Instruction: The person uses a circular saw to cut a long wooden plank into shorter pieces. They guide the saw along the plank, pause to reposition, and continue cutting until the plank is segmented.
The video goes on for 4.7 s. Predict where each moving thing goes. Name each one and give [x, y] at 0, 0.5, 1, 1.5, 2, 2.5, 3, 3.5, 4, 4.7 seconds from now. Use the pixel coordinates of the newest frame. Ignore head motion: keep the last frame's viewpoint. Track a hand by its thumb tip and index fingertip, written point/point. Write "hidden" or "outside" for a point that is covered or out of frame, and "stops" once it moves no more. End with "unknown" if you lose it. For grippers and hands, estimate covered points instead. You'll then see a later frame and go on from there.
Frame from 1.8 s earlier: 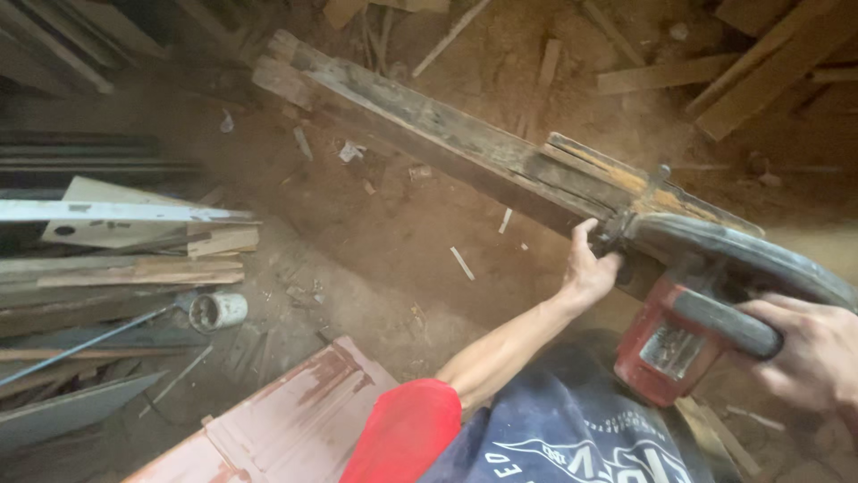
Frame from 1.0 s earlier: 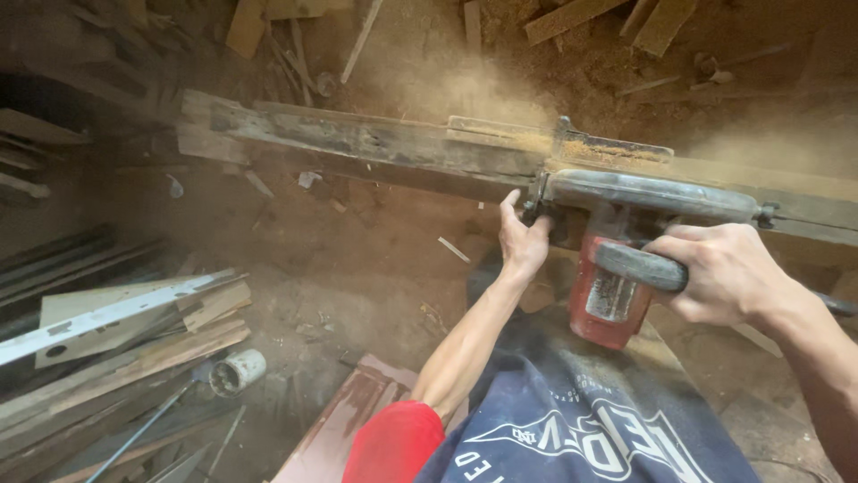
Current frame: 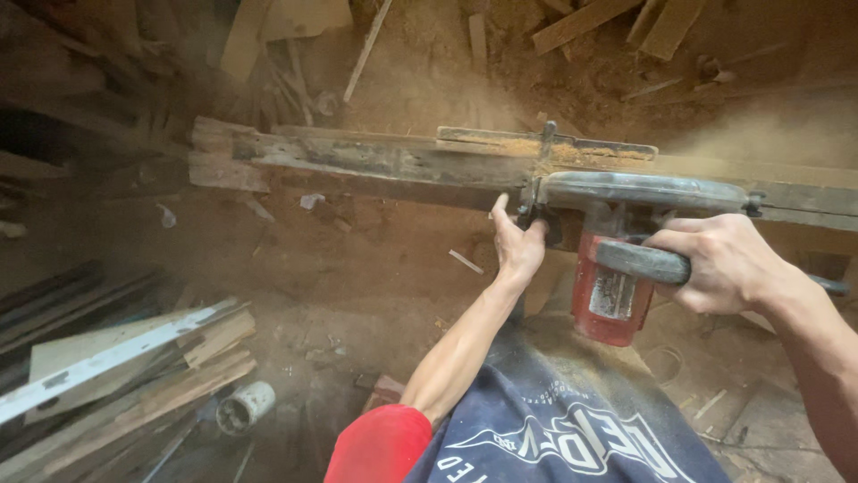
red and grey circular saw: [621, 225] [603, 224] [563, 220] [540, 210] [518, 205] [509, 205] [509, 203] [482, 195] [455, 191] [416, 189]
left hand: [540, 223]/[502, 196] [527, 224]/[497, 192] [499, 217]/[464, 191] [482, 210]/[464, 186] [463, 207]/[443, 184] [452, 207]/[432, 182] [448, 203]/[424, 180] [427, 199]/[402, 177] [406, 194]/[380, 173] [377, 194]/[354, 172]
right hand: [663, 284]/[644, 247] [660, 287]/[632, 258] [597, 275]/[594, 256] [572, 268]/[564, 247] [544, 261]/[543, 243] [531, 260]/[525, 241] [524, 255]/[508, 224] [495, 246]/[481, 212] [455, 241]/[442, 211] [398, 236]/[396, 216]

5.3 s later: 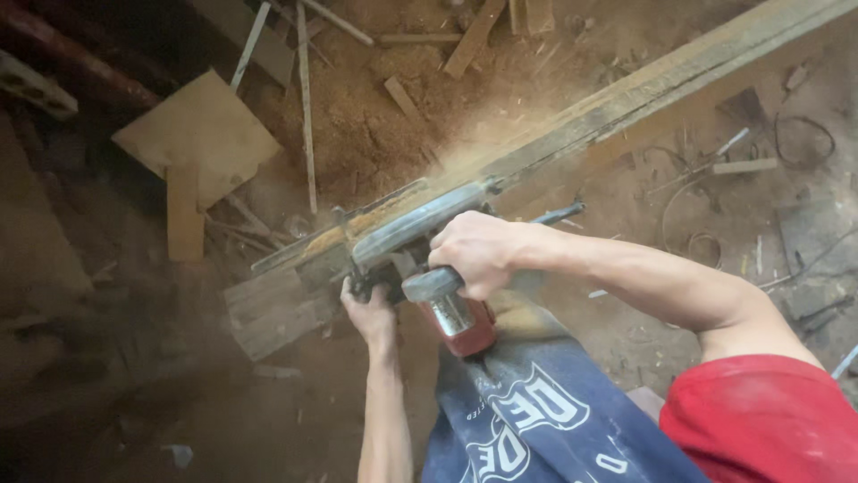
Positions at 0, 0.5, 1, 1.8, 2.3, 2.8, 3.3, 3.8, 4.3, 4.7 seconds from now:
red and grey circular saw: [422, 260] [401, 262] [404, 280] [342, 295] [266, 324] [537, 306] outside outside outside outside
left hand: [382, 281]/[355, 273] [366, 292]/[344, 285] [362, 306]/[340, 303] [310, 317]/[307, 309] [236, 334]/[236, 321] [290, 284]/[291, 272] [579, 297]/[567, 301] [742, 196]/[719, 198] outside/[842, 148] outside
right hand: [463, 288]/[454, 274] [441, 298]/[431, 287] [432, 320]/[411, 307] [373, 344]/[364, 330] [305, 365]/[284, 361] [556, 372]/[545, 349] outside outside outside outside

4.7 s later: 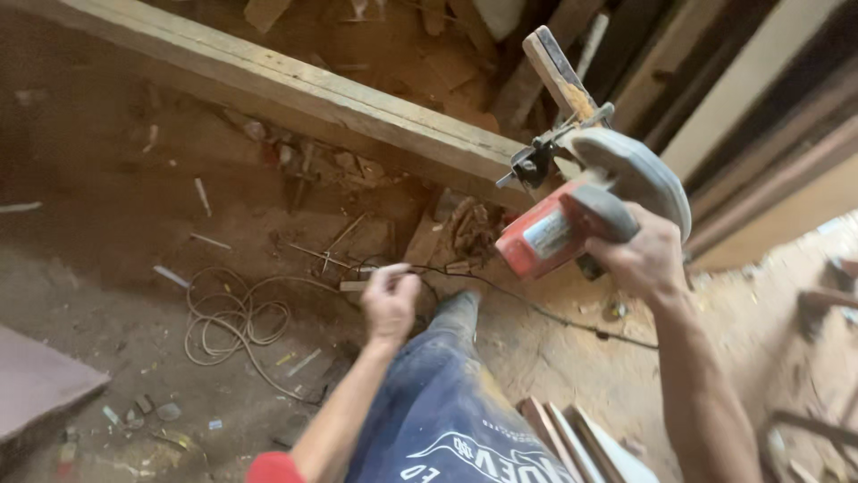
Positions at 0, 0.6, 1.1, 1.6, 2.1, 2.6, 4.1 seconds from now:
red and grey circular saw: [590, 195] [580, 140] [569, 161] [562, 157] [561, 162] [568, 159] [532, 135]
left hand: [411, 279]/[406, 269] [608, 144]/[536, 150] [601, 149]/[564, 147] [582, 154]/[545, 156] [583, 154]/[545, 153] [590, 149]/[545, 152] [584, 142]/[531, 150]
right hand: [589, 242]/[598, 210] [587, 175]/[581, 156] [626, 171]/[624, 197] [611, 168]/[616, 179] [618, 174]/[610, 193] [622, 164]/[623, 180] [582, 150]/[571, 159]

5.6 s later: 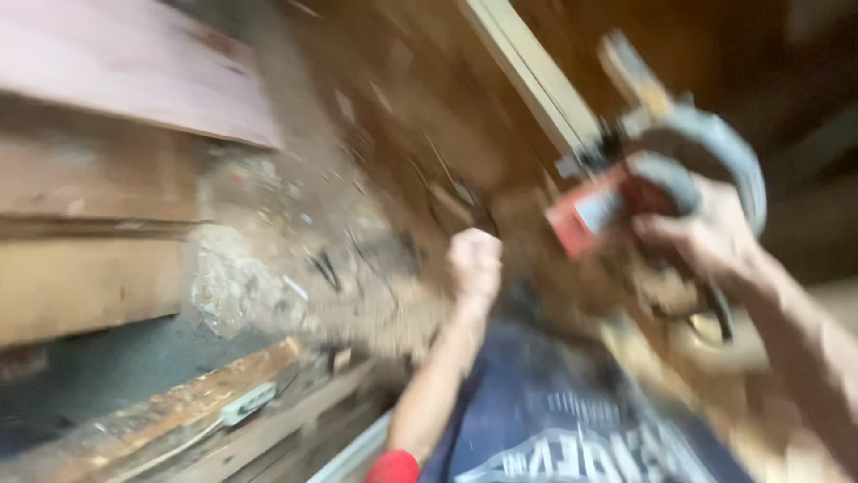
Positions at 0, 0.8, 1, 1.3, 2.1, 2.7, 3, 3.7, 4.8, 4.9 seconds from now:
red and grey circular saw: [657, 181] [680, 356] [680, 342] [675, 337] [666, 313] [640, 297] [622, 275] [585, 242] [568, 219] [571, 214]
left hand: [486, 243]/[486, 246] [629, 292]/[592, 240] [619, 284]/[603, 230] [609, 280]/[606, 233] [606, 259]/[599, 218] [586, 244]/[582, 204] [565, 230]/[566, 197] [532, 195]/[534, 160] [519, 175]/[524, 146] [524, 173]/[532, 146]
right hand: [643, 228]/[643, 181] [670, 435]/[676, 383] [673, 420]/[676, 385] [671, 413]/[671, 386] [656, 385]/[664, 355] [640, 363]/[647, 332] [616, 335]/[623, 310] [583, 295]/[590, 264] [562, 266]/[568, 234] [560, 262]/[568, 236]

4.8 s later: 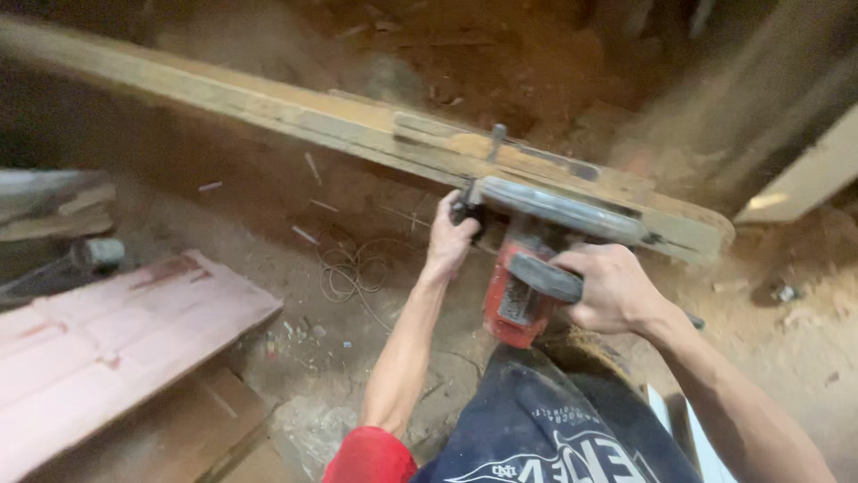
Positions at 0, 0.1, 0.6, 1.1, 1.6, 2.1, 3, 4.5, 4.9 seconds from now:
red and grey circular saw: [543, 239] [543, 233] [539, 215] [531, 208] [499, 204] [477, 198] [434, 195] [352, 174] [348, 175]
left hand: [475, 221]/[462, 191] [479, 217]/[468, 187] [480, 204]/[455, 177] [471, 198]/[452, 172] [442, 192]/[421, 164] [424, 187]/[411, 162] [387, 183]/[378, 159] [322, 166]/[318, 143] [316, 172]/[308, 149]
right hand: [566, 302]/[549, 270] [562, 298]/[551, 268] [564, 273]/[564, 247] [551, 270]/[551, 241] [521, 259]/[509, 231] [500, 251]/[484, 221] [440, 241]/[429, 222] [347, 221]/[336, 198] [343, 222]/[335, 198]

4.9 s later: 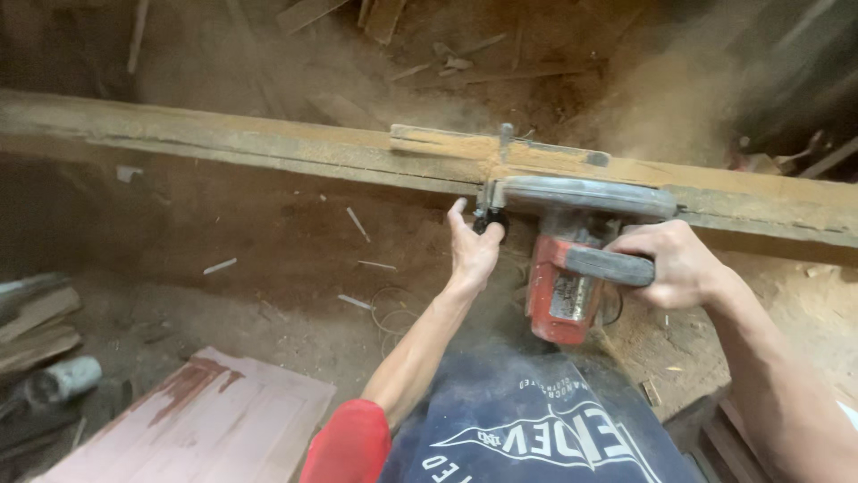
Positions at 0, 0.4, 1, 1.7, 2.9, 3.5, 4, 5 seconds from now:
red and grey circular saw: [579, 228] [557, 224] [518, 216] [507, 217] [471, 208] [431, 203] [379, 210] [323, 197]
left hand: [497, 228]/[462, 203] [478, 220]/[449, 199] [446, 212]/[433, 192] [438, 213]/[424, 191] [404, 208]/[379, 183] [371, 204]/[361, 179] [327, 205]/[317, 179] [277, 196]/[264, 174]
right hand: [628, 285]/[607, 259] [607, 281]/[591, 257] [561, 271]/[548, 252] [552, 271]/[536, 250] [502, 267]/[483, 233] [450, 262]/[435, 234] [392, 260]/[383, 241] [325, 245]/[316, 224]

